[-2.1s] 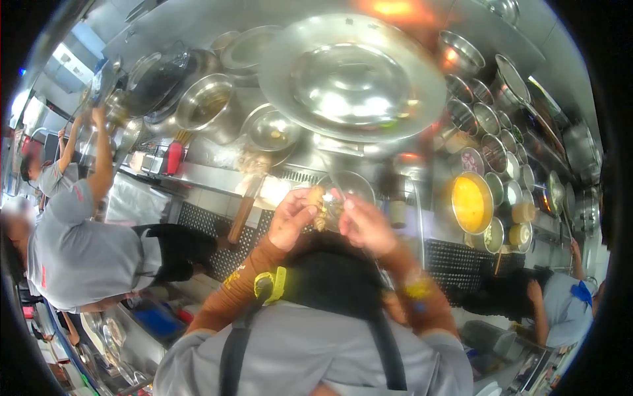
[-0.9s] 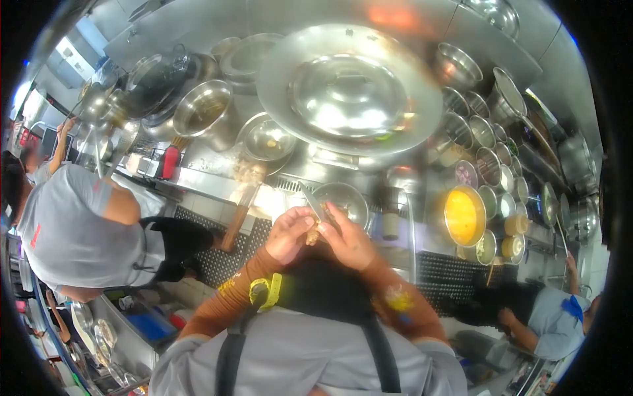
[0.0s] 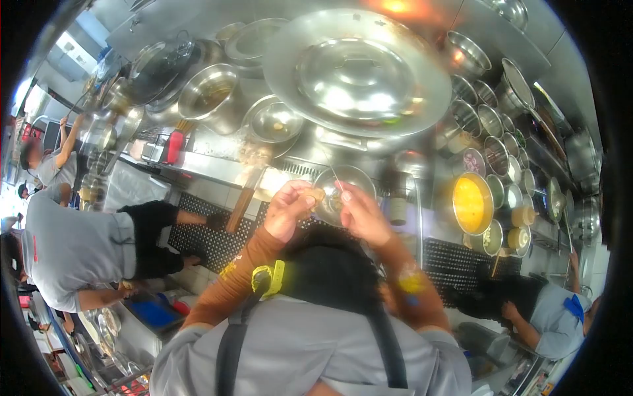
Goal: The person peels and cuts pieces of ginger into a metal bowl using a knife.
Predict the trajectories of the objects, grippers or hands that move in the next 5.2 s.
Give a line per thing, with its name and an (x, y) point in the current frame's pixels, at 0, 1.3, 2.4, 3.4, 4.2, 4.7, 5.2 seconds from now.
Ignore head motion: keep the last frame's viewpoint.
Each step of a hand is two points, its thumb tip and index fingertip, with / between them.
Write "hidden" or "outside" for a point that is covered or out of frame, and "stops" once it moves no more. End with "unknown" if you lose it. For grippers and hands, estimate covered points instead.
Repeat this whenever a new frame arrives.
small knife: (337, 182) (319, 186) (315, 195) (309, 193) (311, 184) (314, 191) (315, 192)
left hand: (311, 199)/(310, 187) (305, 189)/(307, 179) (310, 198)/(319, 193) (302, 185)/(313, 180) (312, 198)/(320, 185) (309, 195)/(318, 183) (307, 193)/(318, 184)
right hand: (344, 197)/(337, 187) (330, 208)/(329, 194) (321, 215)/(331, 189) (314, 212)/(323, 187) (317, 201)/(326, 184) (323, 210)/(332, 188) (322, 212)/(333, 186)

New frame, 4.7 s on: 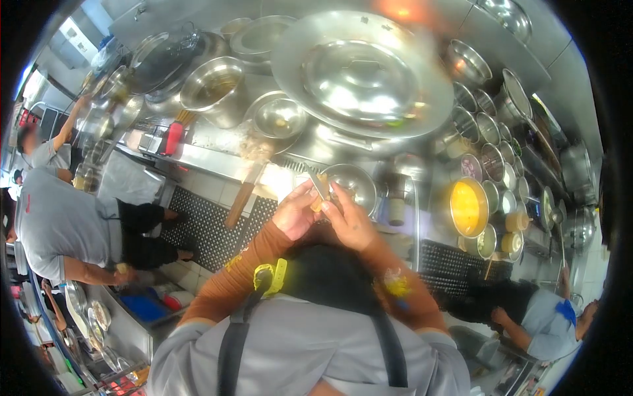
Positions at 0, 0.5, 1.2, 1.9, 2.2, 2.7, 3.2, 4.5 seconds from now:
piece of ginger: (320, 193) (319, 197) (319, 208) (318, 191) (323, 190) (311, 183) (325, 185) (326, 171)
small knife: (319, 187) (320, 189) (320, 187) (339, 179) (325, 181) (333, 188) (341, 187) (321, 182)
left hand: (314, 191)/(323, 179) (312, 189)/(323, 181) (317, 197)/(325, 189) (314, 194)/(317, 186) (319, 193)/(319, 181) (317, 186)/(315, 175) (322, 187)/(325, 176) (319, 159)/(330, 159)
right hand: (328, 206)/(336, 185) (327, 208)/(338, 183) (326, 205)/(340, 182) (342, 189)/(340, 183) (335, 201)/(338, 183) (339, 203)/(339, 189) (345, 190)/(340, 196) (328, 204)/(334, 178)

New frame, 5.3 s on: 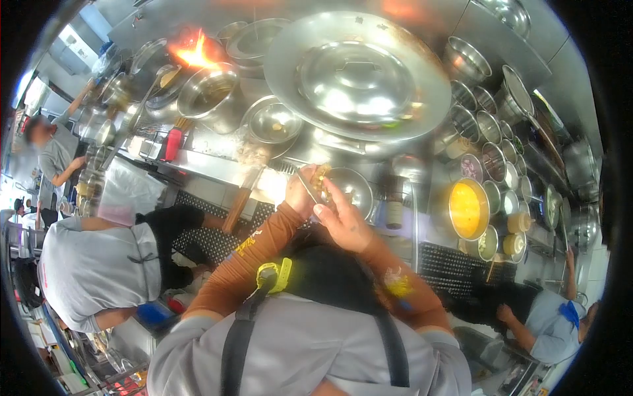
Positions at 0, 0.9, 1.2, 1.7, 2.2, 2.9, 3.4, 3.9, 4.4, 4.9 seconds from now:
piece of ginger: (319, 180) (322, 185) (319, 194) (321, 191) (318, 195) (319, 195) (328, 196) (326, 201) (329, 191) (331, 183)
small knife: (309, 188) (308, 184) (309, 184) (313, 189) (313, 192) (315, 195) (323, 195) (346, 187) (339, 184) (338, 188)
left hand: (312, 167)/(325, 168) (310, 172)/(321, 174) (310, 179)/(323, 179) (313, 178)/(327, 182) (313, 177)/(327, 184) (316, 176)/(330, 183) (320, 186)/(329, 190) (316, 187)/(326, 191) (323, 182)/(329, 185) (325, 190)/(329, 179)
right hand: (319, 209)/(326, 183) (321, 203)/(326, 181) (320, 202)/(324, 183) (324, 204)/(326, 183) (322, 208)/(324, 184) (325, 211)/(324, 188) (332, 206)/(335, 186) (349, 197)/(352, 190) (346, 198)/(359, 179) (343, 198)/(340, 186)

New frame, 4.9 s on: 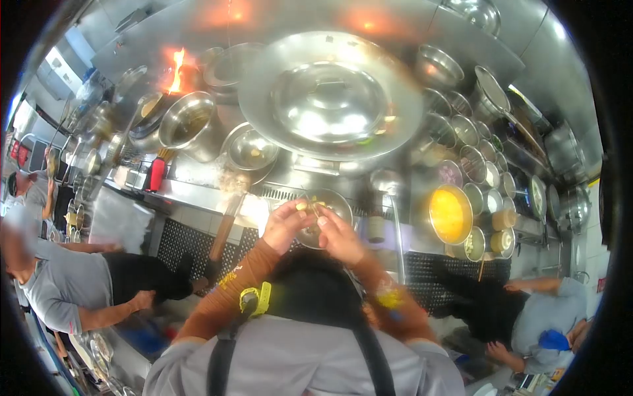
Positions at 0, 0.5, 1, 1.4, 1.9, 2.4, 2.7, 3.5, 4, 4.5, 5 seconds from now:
piece of ginger: (309, 206) (309, 202) (316, 203) (307, 200) (302, 194) (297, 195) (298, 198) (299, 206) (291, 206) (290, 200) (298, 205)
small knife: (315, 210) (301, 215) (309, 212) (313, 207) (299, 207) (298, 214) (299, 216) (297, 217) (312, 208) (300, 214) (300, 215)
right hand: (321, 220)/(317, 208) (309, 232)/(312, 211) (313, 223)/(313, 213) (320, 219)/(324, 197) (309, 226)/(312, 208) (307, 233)/(308, 217) (309, 232)/(310, 215) (305, 232)/(307, 222) (317, 223)/(318, 211) (309, 234)/(312, 212) (309, 233)/(311, 213)

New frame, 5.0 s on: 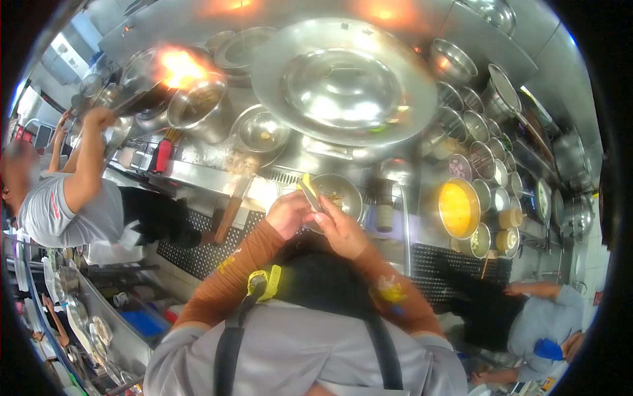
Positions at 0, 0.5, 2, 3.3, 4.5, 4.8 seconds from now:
piece of ginger: (310, 188) (311, 187) (316, 202) (316, 212) (303, 187) (300, 189)
small knife: (312, 198) (311, 199) (313, 200) (317, 210) (315, 199) (313, 199)
left hand: (309, 199)/(318, 195) (306, 197)/(315, 193) (315, 204)/(323, 203) (311, 209)/(318, 213) (306, 191)/(311, 183) (305, 195)/(309, 190)

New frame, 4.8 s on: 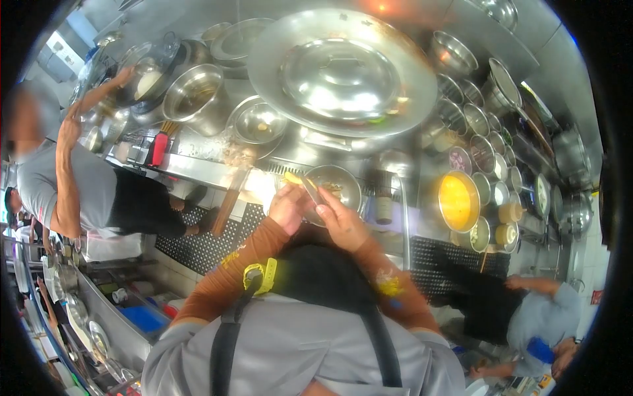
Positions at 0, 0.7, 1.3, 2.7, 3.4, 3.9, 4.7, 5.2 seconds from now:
piece of ginger: (298, 181) (308, 190) (299, 181) (303, 183) (306, 182) (302, 183) (317, 208) (309, 187)
left hand: (302, 187)/(307, 182) (310, 194)/(317, 189) (297, 180)/(304, 178) (302, 181)/(311, 176) (305, 187)/(315, 182) (301, 185)/(310, 181) (316, 207)/(325, 206) (304, 188)/(315, 186)

